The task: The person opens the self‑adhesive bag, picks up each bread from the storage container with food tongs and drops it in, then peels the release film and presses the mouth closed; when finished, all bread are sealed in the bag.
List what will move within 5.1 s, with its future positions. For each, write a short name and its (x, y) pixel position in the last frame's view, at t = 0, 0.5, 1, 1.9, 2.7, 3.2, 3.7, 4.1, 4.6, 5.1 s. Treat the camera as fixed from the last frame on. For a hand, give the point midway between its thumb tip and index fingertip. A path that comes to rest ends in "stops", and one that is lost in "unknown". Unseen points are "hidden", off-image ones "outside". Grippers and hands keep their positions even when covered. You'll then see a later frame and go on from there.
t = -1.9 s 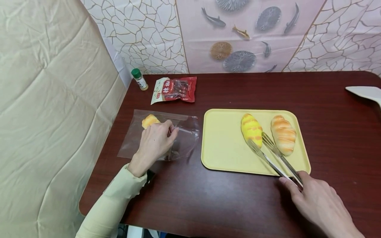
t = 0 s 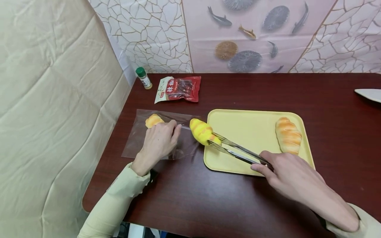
metal food tongs: (239, 151) (228, 146) (211, 142) (203, 140) (196, 135) (198, 137) (209, 139) (220, 142) (252, 149) (299, 165)
yellow striped bread: (204, 133) (192, 132) (182, 128) (174, 123) (166, 118) (172, 121) stops
right hand: (262, 167) (246, 158) (229, 154) (221, 152) (212, 144) (213, 147) (222, 148) (235, 154) (266, 165) (312, 175)

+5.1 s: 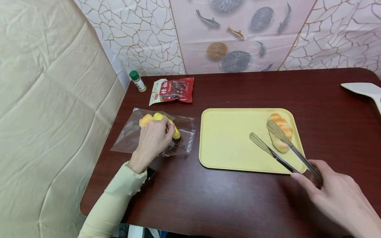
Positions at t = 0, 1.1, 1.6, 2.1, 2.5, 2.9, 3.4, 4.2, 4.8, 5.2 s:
metal food tongs: (289, 159) (312, 167) (311, 162) (309, 162) (304, 156) (274, 152) (236, 144) (215, 139) (203, 139) (202, 137)
yellow striped bread: (169, 123) (169, 123) (169, 123) (169, 123) (169, 123) (169, 123) (169, 123) (169, 123) (162, 114) (164, 114)
orange striped long bread: (280, 132) (280, 132) (280, 132) (280, 132) (275, 127) (242, 128) (203, 130) (181, 130) (176, 136) (175, 134)
left hand: (174, 128) (174, 133) (175, 136) (174, 136) (174, 132) (172, 131) (173, 129) stops
right hand: (301, 168) (323, 175) (322, 171) (320, 174) (316, 172) (289, 168) (255, 159) (227, 148) (218, 144) (217, 143)

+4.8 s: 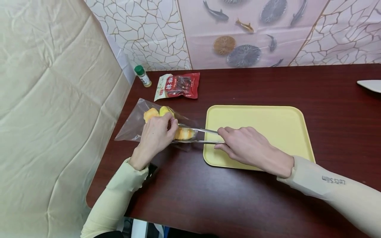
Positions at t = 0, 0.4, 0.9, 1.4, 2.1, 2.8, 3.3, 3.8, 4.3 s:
metal food tongs: (208, 137) (207, 135) (214, 137) (209, 134) (192, 135) (188, 135) (208, 134) (235, 139) (287, 141)
yellow striped bread: (167, 112) (168, 112) (168, 110) (172, 111) (177, 118) (177, 122) (182, 123) stops
orange striped long bread: (180, 133) (179, 132) (180, 130) (180, 127) (147, 124) (140, 131) (141, 132) stops
small golden bun: (151, 115) (152, 113) (152, 113) (157, 111) (160, 114) (155, 115) stops
clear self-adhesive plastic bag: (158, 124) (158, 124) (158, 124) (160, 122) (163, 126) (161, 127) (165, 129) stops
right hand: (224, 142) (222, 141) (231, 146) (228, 146) (201, 143) (201, 142) (223, 144) (253, 151) (300, 154)

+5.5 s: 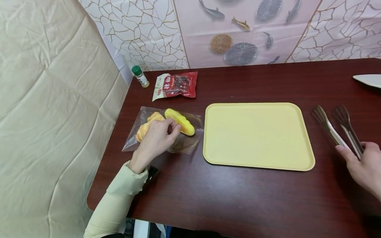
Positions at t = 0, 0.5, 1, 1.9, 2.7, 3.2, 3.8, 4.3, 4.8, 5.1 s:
metal food tongs: (344, 138) (343, 141) (343, 145) stops
orange striped long bread: (143, 131) (143, 131) (143, 131) (143, 131) (143, 131) (143, 131) (143, 131) (143, 131) (143, 131) (157, 133)
small golden bun: (156, 117) (156, 117) (156, 117) (156, 117) (156, 117) (156, 117) (156, 117) (156, 117) (156, 117) (168, 130)
left hand: (181, 130) (180, 130) (179, 132) (180, 132) (182, 131) (185, 104) (197, 114) (199, 116) (196, 117) (190, 109)

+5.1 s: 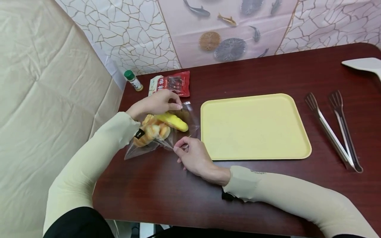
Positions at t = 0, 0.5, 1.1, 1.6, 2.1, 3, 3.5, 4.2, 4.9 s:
yellow striped bread: (173, 121) (158, 117) (157, 123) (158, 129) (158, 129) (164, 131) (162, 134) (165, 136) (165, 137)
orange striped long bread: (148, 134) (148, 145) (157, 132) (162, 129) (160, 125) (163, 125) (146, 137) (133, 132) (123, 134)
small golden bun: (163, 130) (163, 129) (158, 135) (164, 118) (164, 117) (166, 118) (164, 120) (160, 125) (160, 126)
clear self-adhesive plastic bag: (163, 129) (160, 127) (158, 118) (160, 118) (160, 118) (165, 116) (162, 125) (165, 128) (165, 129)
left hand: (183, 108) (154, 97) (125, 101) (126, 103) (128, 100) (138, 100) (148, 102) (154, 111) (153, 111)
right hand: (178, 149) (189, 127) (191, 110) (193, 105) (197, 88) (206, 83) (146, 103) (153, 104) (158, 105)

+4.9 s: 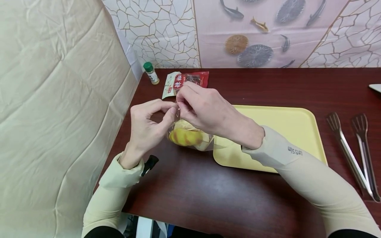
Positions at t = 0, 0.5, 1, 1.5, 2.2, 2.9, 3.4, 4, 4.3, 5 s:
yellow striped bread: (186, 137) (186, 138) (190, 138) (190, 135) (187, 136) (183, 135) (181, 135) stops
orange striped long bread: (204, 141) (204, 142) (208, 141) (208, 135) (205, 134) (199, 135) stops
clear self-adhesive plastic bag: (190, 130) (190, 129) (191, 127) (190, 122) (191, 122) (187, 121) stops
thin release film strip: hidden hidden hidden (189, 94) (218, 90) (249, 88) (263, 88) (295, 109) (277, 136) (273, 153)
left hand: (180, 109) (182, 109) (181, 107) (171, 102) (164, 99) (158, 96) stops
right hand: (187, 104) (183, 106) (187, 101) (206, 93) (245, 85) (285, 82) (306, 84) (308, 98) (296, 111) (237, 112)

